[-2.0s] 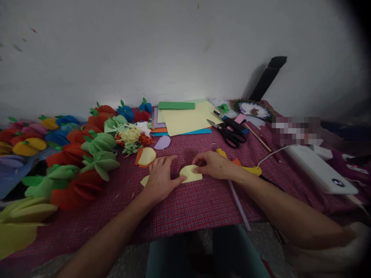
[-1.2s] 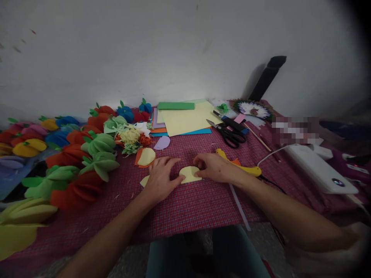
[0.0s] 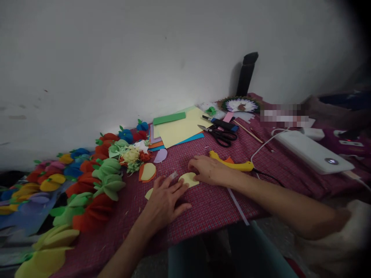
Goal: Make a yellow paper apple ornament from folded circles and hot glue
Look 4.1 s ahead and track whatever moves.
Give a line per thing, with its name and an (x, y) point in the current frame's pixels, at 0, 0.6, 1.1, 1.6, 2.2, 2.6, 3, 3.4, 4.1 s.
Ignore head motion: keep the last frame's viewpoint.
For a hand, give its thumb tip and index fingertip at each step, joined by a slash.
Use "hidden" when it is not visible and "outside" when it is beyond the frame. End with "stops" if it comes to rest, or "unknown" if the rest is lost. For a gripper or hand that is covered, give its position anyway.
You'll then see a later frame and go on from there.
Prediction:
left hand: (190, 206)/(191, 188) (195, 217)/(189, 186) (200, 215)/(191, 181) (202, 210)/(190, 178) (205, 216)/(194, 181) (207, 226)/(195, 186) (205, 224)/(193, 185) (202, 219)/(190, 184) (204, 212)/(193, 180)
right hand: (195, 177)/(193, 171) (201, 189)/(191, 188) (198, 189)/(187, 183) (194, 182)/(185, 177) (199, 187)/(189, 181) (202, 194)/(191, 188) (200, 193)/(193, 188) (197, 189)/(187, 184) (200, 192)/(190, 187)

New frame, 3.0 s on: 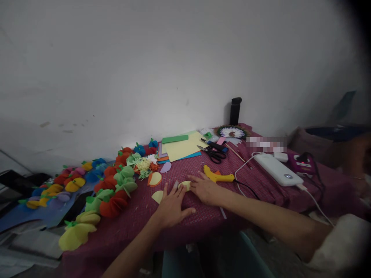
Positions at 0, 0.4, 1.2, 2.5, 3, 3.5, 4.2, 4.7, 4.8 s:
yellow hot glue gun: (215, 176) (215, 176) (215, 176) (213, 173) (202, 174) (197, 178) stops
left hand: (195, 210)/(189, 186) (193, 209)/(187, 186) (195, 205)/(190, 183) (198, 209)/(193, 195) (197, 205)/(189, 191) stops
right hand: (194, 192)/(189, 190) (192, 190)/(186, 187) (194, 192)/(187, 189) (222, 177)/(210, 167) (204, 181)/(203, 185) (195, 186)/(198, 187) stops

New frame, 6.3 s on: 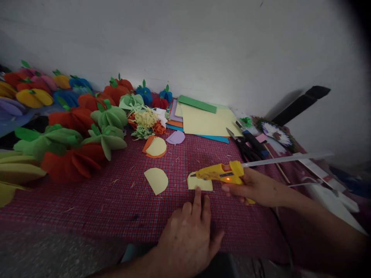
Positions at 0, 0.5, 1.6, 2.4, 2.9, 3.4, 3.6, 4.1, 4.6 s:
yellow hot glue gun: (223, 173) (227, 170) (243, 175) (251, 187) (251, 188) (248, 181) (246, 178) (239, 172) (233, 170)
right hand: (224, 189)/(221, 188) (227, 186)/(229, 188) (244, 191)/(241, 190) (255, 205)/(250, 205) (255, 207)/(252, 208) (250, 197)/(245, 196) (247, 194)/(244, 194) (241, 188)/(238, 187) (234, 185)/(237, 189)

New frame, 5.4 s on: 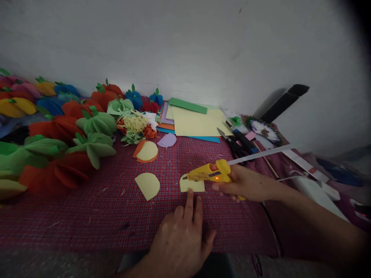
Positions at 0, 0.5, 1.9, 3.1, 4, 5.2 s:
single folded yellow paper circle: (148, 185) (148, 185) (148, 185) (148, 185) (148, 185) (174, 191)
yellow hot glue gun: (213, 172) (214, 182) (221, 168) (237, 180) hidden (262, 228)
left hand: (207, 230)/(200, 200) (207, 230)/(201, 199) (207, 229)/(201, 199) (207, 230)/(201, 199) (192, 239)/(198, 214) (171, 202)/(163, 206)
right hand: (213, 188)/(214, 189) (216, 199)/(224, 204) (221, 184)/(225, 188) (238, 195)/(236, 196) unknown

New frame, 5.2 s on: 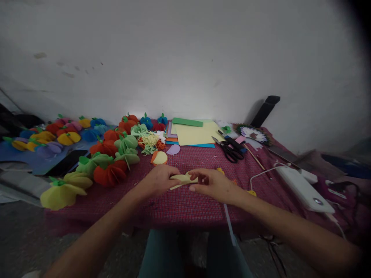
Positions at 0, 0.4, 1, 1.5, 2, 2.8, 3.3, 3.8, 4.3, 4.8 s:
single folded yellow paper circle: (181, 180) (194, 175) (197, 174) (196, 175) (195, 176) (195, 176) (195, 177) (194, 177) hidden hidden
left hand: (179, 179)/(175, 184) (191, 175)/(188, 178) (189, 167)/(186, 159) (190, 174)/(186, 159) (190, 176)/(186, 159) (189, 177)/(186, 159) (189, 177)/(187, 159) (189, 177)/(188, 160) (191, 176)/(196, 169) (205, 202)/(201, 180)
right hand: (194, 189)/(191, 178) (198, 172)/(197, 173) (199, 169)/(198, 171) (197, 171)/(196, 173) (197, 171)/(196, 173) (197, 172)/(197, 173) (199, 173)/(197, 172) (201, 177)/(198, 169) (207, 171)/(202, 170) (206, 188)/(203, 187)

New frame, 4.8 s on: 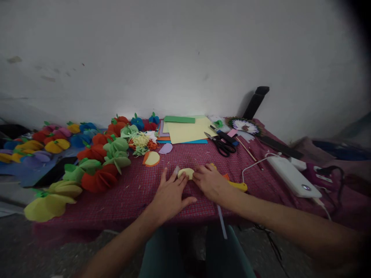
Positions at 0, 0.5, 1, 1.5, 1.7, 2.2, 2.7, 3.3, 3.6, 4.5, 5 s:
yellow hot glue gun: (228, 181) (228, 181) (228, 181) (228, 181) (228, 181) (222, 182) (221, 183) (229, 173) (219, 176) stops
left hand: (196, 199)/(191, 177) (195, 197)/(189, 174) (194, 197)/(188, 173) (195, 200)/(191, 177) (197, 201)/(193, 176) (202, 202)/(199, 174) (189, 182)/(186, 164) (183, 172)/(180, 163) (184, 175)/(180, 162) (183, 181)/(179, 168) (182, 176)/(180, 176)
right hand: (197, 185)/(195, 184) (194, 181)/(190, 179) (199, 173)/(191, 171) (214, 174)/(205, 173) (233, 181)/(215, 175) (248, 199)/(229, 187) (233, 189)/(224, 171) (235, 179)/(228, 163) (213, 169)/(208, 160) (188, 173)/(181, 160) (193, 176)/(189, 160)

